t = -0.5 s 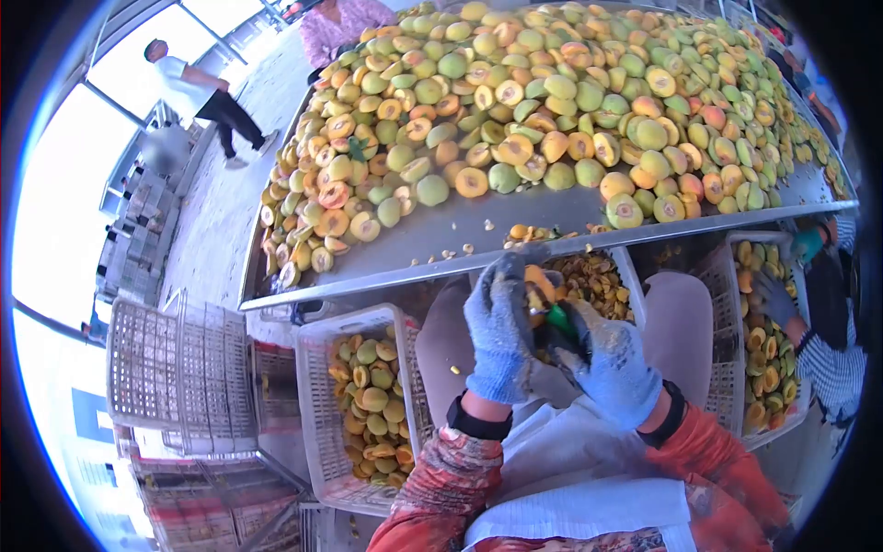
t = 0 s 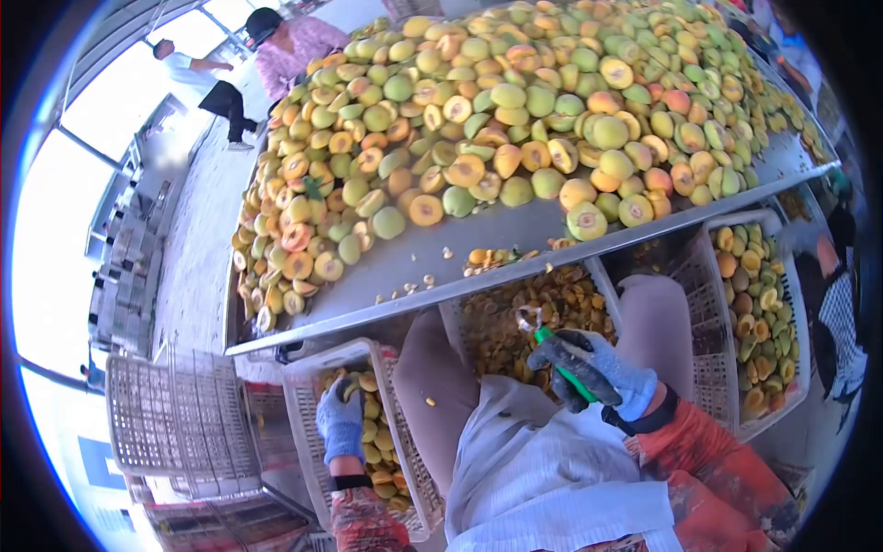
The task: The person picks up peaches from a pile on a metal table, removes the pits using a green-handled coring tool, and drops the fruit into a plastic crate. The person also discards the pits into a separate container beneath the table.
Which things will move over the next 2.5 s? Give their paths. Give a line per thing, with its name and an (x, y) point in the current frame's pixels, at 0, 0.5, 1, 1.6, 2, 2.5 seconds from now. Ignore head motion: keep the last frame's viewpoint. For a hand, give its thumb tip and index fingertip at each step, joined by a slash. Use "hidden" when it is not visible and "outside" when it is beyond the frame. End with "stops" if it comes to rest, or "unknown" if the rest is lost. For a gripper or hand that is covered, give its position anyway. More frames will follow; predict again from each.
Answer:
green-handled coring tool: (555, 351) (613, 315) (585, 332) (495, 384) (489, 395) (462, 393)
yellow-green peach half: (586, 221) (600, 211) (481, 256) (457, 383) (432, 401) (397, 399)
left hand: (355, 388)/(342, 373) (592, 226)/(566, 193) (473, 257)/(491, 241) (459, 366)/(446, 330) (446, 387)/(432, 347) (421, 379)/(408, 354)
right hand: (558, 334)/(542, 361) (619, 343)/(598, 333) (580, 358)/(589, 334) (500, 410)/(511, 365) (496, 420)/(503, 383) (475, 422)/(468, 389)

